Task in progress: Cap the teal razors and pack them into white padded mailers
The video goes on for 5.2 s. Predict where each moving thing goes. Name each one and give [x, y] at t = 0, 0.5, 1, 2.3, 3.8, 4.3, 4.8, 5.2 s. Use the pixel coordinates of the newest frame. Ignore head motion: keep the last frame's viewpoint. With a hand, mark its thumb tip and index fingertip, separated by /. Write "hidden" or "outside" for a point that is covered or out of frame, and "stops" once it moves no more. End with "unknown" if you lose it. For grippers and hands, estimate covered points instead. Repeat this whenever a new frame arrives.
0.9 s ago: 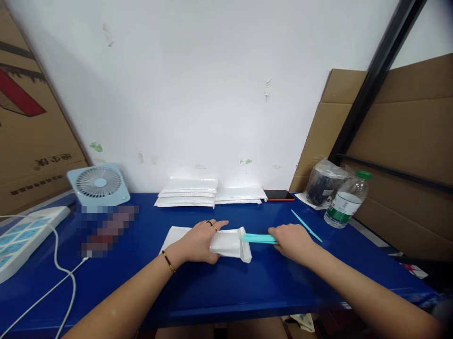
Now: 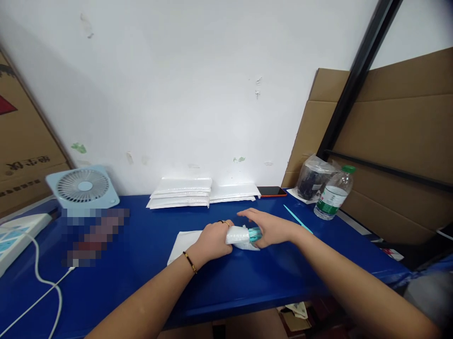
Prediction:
bunch of teal razors: [253, 234] [255, 244] [255, 244] [253, 240] hidden hidden hidden hidden
left hand: [229, 246]/[234, 232] [185, 232]/[180, 220] [193, 238]/[184, 222] [200, 255]/[189, 229] [198, 265]/[187, 234] [186, 258]/[189, 240] [228, 311]/[228, 289] [212, 279]/[213, 286]
right hand: [257, 247]/[239, 217] [277, 216]/[260, 214] [263, 219]/[257, 212] [257, 247]/[256, 249] [256, 254]/[252, 252] [262, 251]/[242, 243] [252, 289]/[244, 283] [235, 261]/[234, 263]

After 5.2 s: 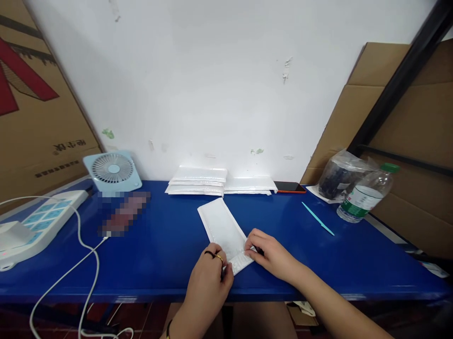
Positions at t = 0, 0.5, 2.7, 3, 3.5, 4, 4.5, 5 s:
white padded mailer: [224, 233] [223, 229] [253, 179] stops
white padded mailer: [200, 173] [200, 173] [195, 171] [199, 176] [207, 223] [208, 220] [240, 197] [225, 186]
left hand: [227, 264]/[228, 270] [218, 259]/[215, 264] [208, 245]/[209, 231] [196, 220]/[202, 215] [191, 209]/[198, 211] [199, 204]/[195, 205] [247, 185]/[222, 168] [223, 174]/[202, 157]
right hand: [250, 251]/[249, 253] [234, 265]/[233, 263] [225, 172]/[221, 171] [235, 183]/[228, 180] [245, 235]/[240, 223] [265, 236]/[247, 228] [258, 211]/[253, 208] [266, 202]/[267, 211]

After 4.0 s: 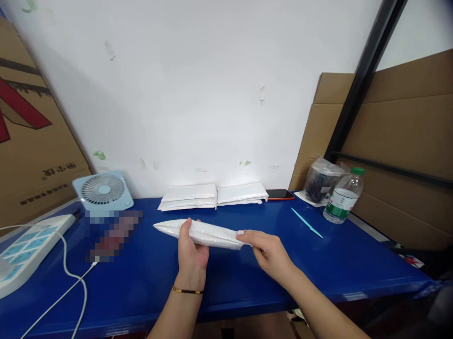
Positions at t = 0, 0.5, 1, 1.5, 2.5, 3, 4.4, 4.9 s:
white padded mailer: [200, 234] [229, 209] [213, 200] [194, 182] [196, 220] stops
bunch of teal razors: hidden hidden [257, 227] [249, 233] [246, 232] [247, 231] [255, 230] [255, 230]
teal razor: hidden hidden hidden [228, 261] [228, 261] [228, 261] [245, 218] [247, 216]
left hand: [191, 219]/[188, 220] [233, 197]/[211, 182] [211, 189]/[192, 175] [199, 171]/[186, 153] [144, 214]/[142, 203] unknown
right hand: [256, 244]/[238, 238] [249, 220]/[245, 218] [256, 211]/[258, 220] [259, 212]/[262, 222] [254, 251]/[245, 224] [254, 250]/[245, 219] [260, 215]/[260, 217] [262, 229]/[261, 228]

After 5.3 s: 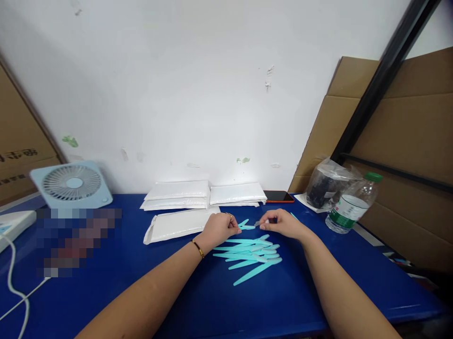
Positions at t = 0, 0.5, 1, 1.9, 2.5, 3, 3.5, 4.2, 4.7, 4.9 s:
left hand: [242, 232]/[236, 232] [243, 236]/[238, 230] [235, 231]/[230, 231] [241, 245]/[235, 243] [239, 236]/[233, 232] [233, 235]/[230, 233] [248, 248]/[241, 249] [244, 248]/[237, 245] [243, 267]/[236, 260] [242, 251]/[237, 248]
right hand: [260, 229]/[260, 229] [267, 233]/[269, 232] [270, 230]/[272, 230] [265, 234]/[267, 234] [265, 233]/[266, 231] [268, 231]/[268, 230] [264, 248]/[265, 247] [270, 248]/[271, 245] [266, 237]/[268, 237] [263, 251]/[265, 248]

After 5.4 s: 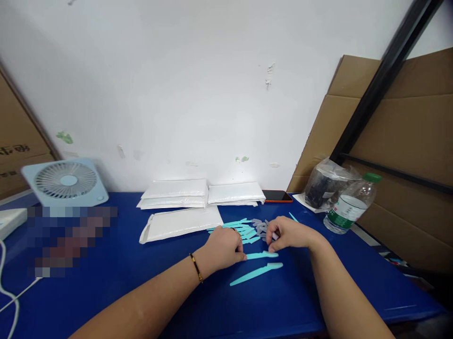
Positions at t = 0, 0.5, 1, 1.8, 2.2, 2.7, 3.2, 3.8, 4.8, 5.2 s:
bunch of teal razors: [244, 232] [244, 232] [244, 232] [252, 260] [242, 262] stops
teal razor: [256, 273] [256, 273] [248, 247] hidden hidden hidden hidden hidden hidden hidden
left hand: [247, 258]/[240, 253] [246, 248]/[236, 239] [240, 251]/[236, 251] [254, 262]/[247, 232] [235, 256]/[239, 234] [236, 259]/[239, 245] [229, 248]/[232, 239] [225, 241]/[227, 241] [227, 230]/[229, 231] [230, 244]/[226, 247]
right hand: [271, 252]/[270, 245] [270, 231]/[271, 231] [273, 249]/[273, 248] [258, 219]/[255, 220] [249, 223]/[247, 224] [258, 222]/[256, 223] [254, 229]/[253, 229] [252, 227]/[252, 227] [253, 223]/[250, 224] [271, 232]/[270, 231]

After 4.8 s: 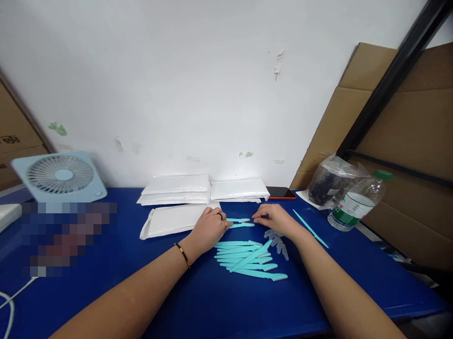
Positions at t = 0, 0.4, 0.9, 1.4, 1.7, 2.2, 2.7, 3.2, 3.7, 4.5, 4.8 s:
teal razor: hidden [244, 243] [240, 218] [239, 218] [239, 219] [235, 225] [236, 224] [236, 224] hidden hidden hidden
teal razor: hidden hidden hidden hidden hidden [236, 245] [239, 237] [237, 234] [237, 230] [241, 229] [241, 229]
clear razor cap: hidden [272, 225] [263, 210] [261, 209] [252, 214] hidden hidden hidden hidden hidden hidden
clear razor cap: hidden hidden hidden hidden hidden [277, 220] [274, 218] [258, 235] [251, 229] hidden hidden
left hand: [232, 227]/[233, 228] [234, 241]/[231, 244] [228, 224]/[226, 228] [227, 222]/[225, 226] [228, 223]/[226, 226] [227, 230]/[227, 227] [227, 235]/[222, 236] [224, 233]/[220, 234] [224, 232]/[220, 234] [232, 237]/[230, 235] [229, 241]/[228, 244]
right hand: [257, 219]/[254, 220] [276, 229]/[275, 228] [266, 207]/[269, 206] [263, 208]/[267, 208] [254, 213]/[258, 214] [279, 219]/[280, 218] [278, 221]/[279, 221] [263, 232]/[261, 235] [256, 228]/[255, 231] [269, 220]/[265, 221] [271, 230]/[269, 230]

